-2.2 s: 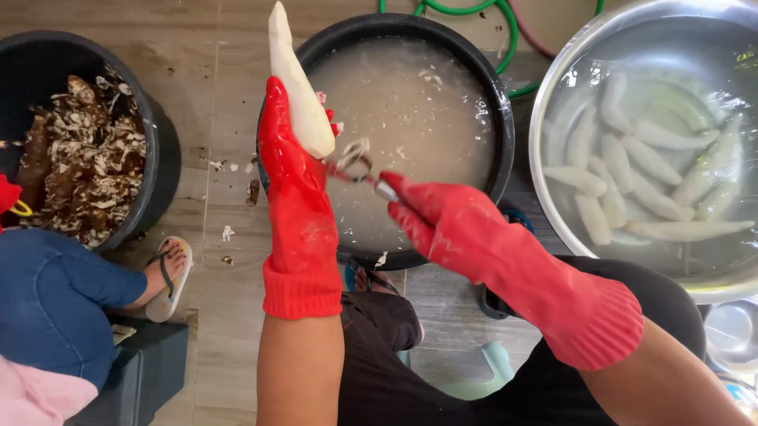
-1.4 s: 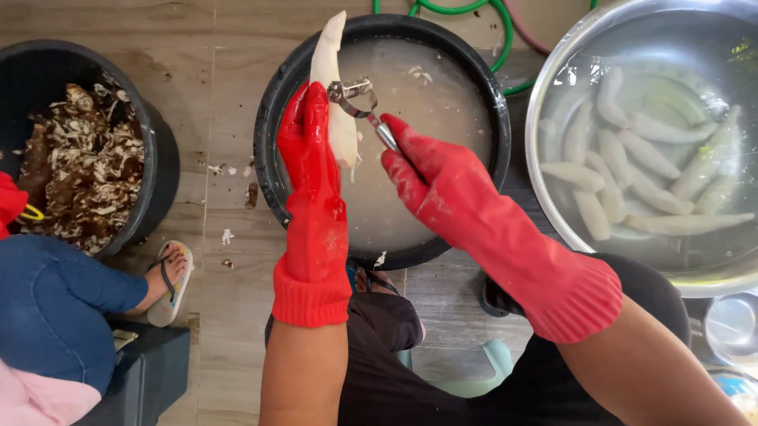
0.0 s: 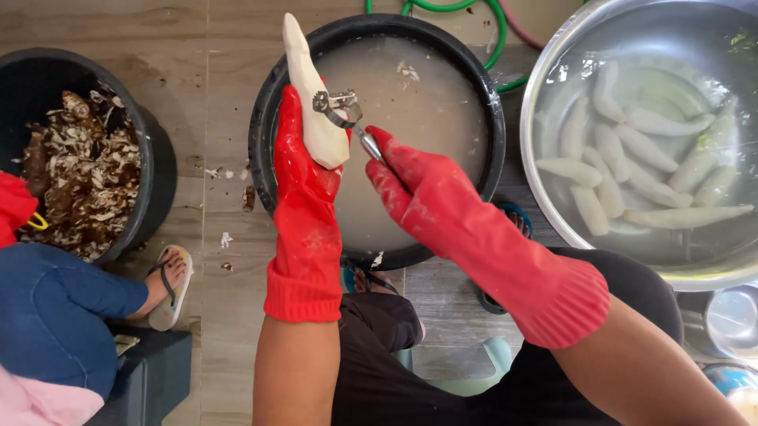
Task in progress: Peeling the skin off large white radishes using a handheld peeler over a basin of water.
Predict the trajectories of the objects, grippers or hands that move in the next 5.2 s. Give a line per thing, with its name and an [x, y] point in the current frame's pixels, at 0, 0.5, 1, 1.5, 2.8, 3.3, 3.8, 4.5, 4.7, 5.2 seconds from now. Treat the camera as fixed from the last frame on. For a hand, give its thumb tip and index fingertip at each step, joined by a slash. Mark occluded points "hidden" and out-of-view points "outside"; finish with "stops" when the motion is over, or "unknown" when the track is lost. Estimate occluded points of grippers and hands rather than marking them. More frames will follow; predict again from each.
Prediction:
metal Y-shaped peeler: [347, 116] [341, 105] [335, 149] [333, 149] [361, 108] [360, 152] [354, 134] [351, 135] [349, 139] [348, 125]
short tapered white radish: [314, 97] [304, 90] [291, 102] [283, 99] [331, 81] [278, 100] [314, 103] [300, 128] [303, 129] [294, 119]
left hand: [334, 105]/[321, 90] [308, 75]/[267, 30] [302, 128]/[298, 100] [254, 97]/[287, 90] [312, 88]/[315, 81] [245, 100]/[284, 88] [298, 95]/[320, 82] [271, 112]/[314, 107] [263, 103]/[315, 115] [259, 137]/[280, 135]
right hand: [375, 168]/[378, 138] [377, 162]/[372, 128] [382, 177]/[371, 164] [375, 203]/[367, 189] [392, 168]/[394, 127] [396, 187]/[391, 180] [389, 171]/[389, 161] [379, 196]/[377, 164] [380, 189]/[378, 162] [377, 187]/[378, 145]

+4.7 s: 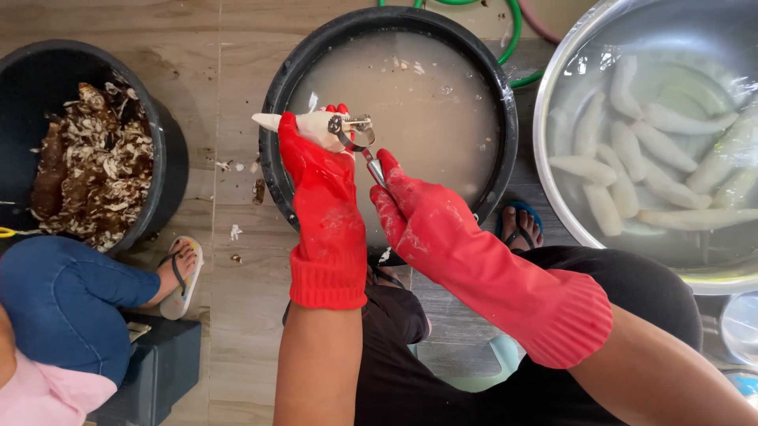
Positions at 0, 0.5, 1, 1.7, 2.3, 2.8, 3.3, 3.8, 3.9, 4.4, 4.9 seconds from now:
metal Y-shaped peeler: [356, 137] [355, 123] [364, 121] [418, 122] [429, 111] [444, 100] [503, 33] [454, 82] [449, 82] [424, 75] [440, 72]
short tapered white radish: [310, 127] [302, 117] [314, 109] [379, 163] [417, 208] [424, 179] [434, 137] [404, 96] [403, 88] [368, 71] [366, 67]
left hand: [271, 100]/[323, 113] [267, 135]/[287, 133] [293, 103]/[297, 103] [395, 163]/[379, 158] [418, 183]/[410, 188] [429, 208]/[412, 198] [432, 156]/[435, 153] [417, 144]/[389, 90] [421, 135]/[386, 83] [390, 124]/[341, 74] [385, 117]/[339, 73]
right hand: [387, 188]/[385, 161] [384, 186]/[385, 144] [392, 189]/[393, 137] [460, 186]/[455, 137] [463, 169]/[461, 120] [491, 122]/[467, 127] [520, 111]/[529, 64] [480, 142]/[483, 114] [472, 135]/[470, 115] [437, 138]/[445, 117] [449, 133]/[456, 111]

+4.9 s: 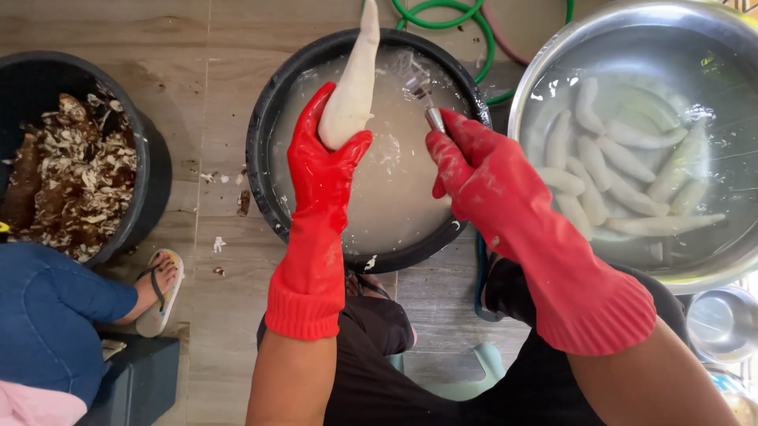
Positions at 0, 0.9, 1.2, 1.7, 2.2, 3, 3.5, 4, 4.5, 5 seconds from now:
metal Y-shaped peeler: [420, 90] [365, 146] [351, 157] [349, 144] [346, 180] [365, 156] [381, 165] [405, 183] [397, 168] [398, 170]
short tapered white radish: [353, 85] [307, 121] [318, 140] [307, 138] [284, 140] [315, 130] [354, 137] [364, 205] [482, 184] [572, 157]
left hand: [370, 131]/[328, 90] [284, 138]/[304, 107] [306, 138]/[301, 116] [291, 129]/[299, 112] [258, 128]/[267, 116] [291, 117]/[315, 91] [337, 113]/[352, 98] [358, 207]/[357, 210] [493, 176]/[488, 163] [394, 171]/[382, 161]
right hand: [430, 143]/[435, 125] [381, 175]/[385, 156] [384, 201]/[386, 188] [382, 187]/[383, 165] [375, 199]/[376, 195] [404, 192]/[397, 169] [417, 164]/[418, 206] [477, 178]/[499, 192] [492, 222]/[528, 174] [469, 269]/[447, 178]

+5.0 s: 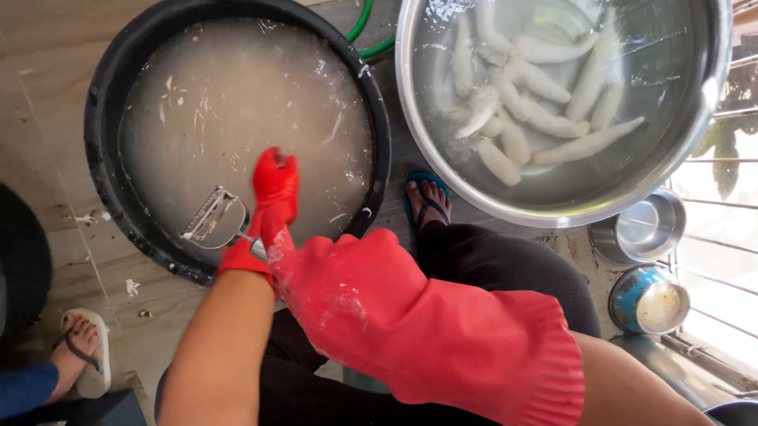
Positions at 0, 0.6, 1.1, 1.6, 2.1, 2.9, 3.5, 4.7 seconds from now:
metal Y-shaped peeler: [223, 222] [238, 228] [251, 237] [252, 236] [231, 174] [152, 134] [170, 184] [130, 169]
long curved white radish: hidden hidden hidden hidden [277, 194] [176, 171] [118, 145] [117, 142]
left hand: [294, 159]/[279, 149] [290, 226]/[287, 244] [293, 207]/[291, 215] [307, 201]/[300, 196] [273, 172]/[260, 144] [241, 231]/[197, 165] [212, 189]/[103, 140] [210, 195]/[93, 135]
right hand: [353, 305]/[291, 214] [306, 283]/[277, 223] [321, 289]/[283, 232] [313, 281]/[284, 229] [277, 220]/[287, 179] [227, 225]/[222, 169] [230, 223]/[226, 179] [203, 226]/[191, 173]

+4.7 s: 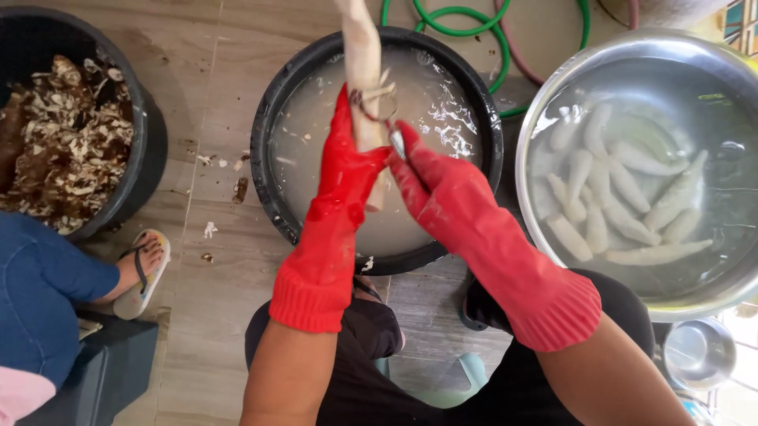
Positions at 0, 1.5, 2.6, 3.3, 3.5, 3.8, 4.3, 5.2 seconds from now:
metal Y-shaped peeler: [378, 106] [408, 96] [383, 138] [458, 51] [423, 76] [429, 72] [376, 171] [380, 173]
long curved white radish: [365, 89] [371, 93] [369, 85] [393, 90] [387, 100] [385, 99] [336, 94] [298, 102]
left hand: [399, 151]/[352, 78] [391, 156]/[362, 75] [402, 143]/[352, 74] [393, 149]/[368, 83] [400, 145]/[368, 87] [398, 142]/[368, 80] [326, 95]/[339, 90] [277, 87]/[306, 86]
right hand: [405, 165]/[407, 127] [433, 153]/[426, 129] [411, 182]/[404, 150] [453, 126]/[458, 94] [428, 147]/[436, 113] [434, 133]/[443, 106] [407, 208]/[392, 184] [425, 216]/[404, 187]

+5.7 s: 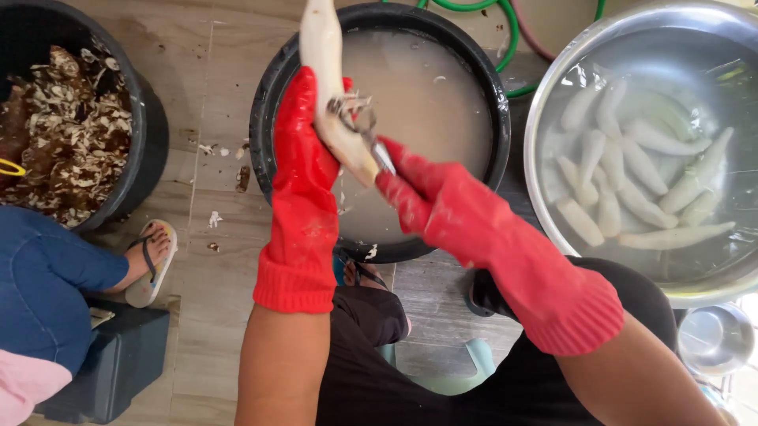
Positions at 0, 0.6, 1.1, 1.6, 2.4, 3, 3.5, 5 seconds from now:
metal Y-shaped peeler: [358, 118] [350, 153] [348, 157] [337, 157] [371, 136] [346, 135] [351, 148] [347, 165]
long curved white radish: [327, 85] [305, 92] [300, 95] [288, 104] [271, 94] [305, 96] [309, 95] [287, 88]
left hand: [305, 79]/[327, 71] [292, 78]/[308, 77] [288, 77]/[307, 71] [279, 83]/[291, 76] [235, 79]/[268, 62] [279, 75]/[294, 59] [284, 77]/[305, 64] [273, 77]/[270, 57]
right hand: [393, 171]/[387, 141] [392, 207]/[383, 161] [388, 210]/[381, 162] [385, 209]/[374, 160] [412, 189]/[394, 157] [384, 197]/[373, 155] [387, 210]/[379, 166] [387, 210]/[384, 172]

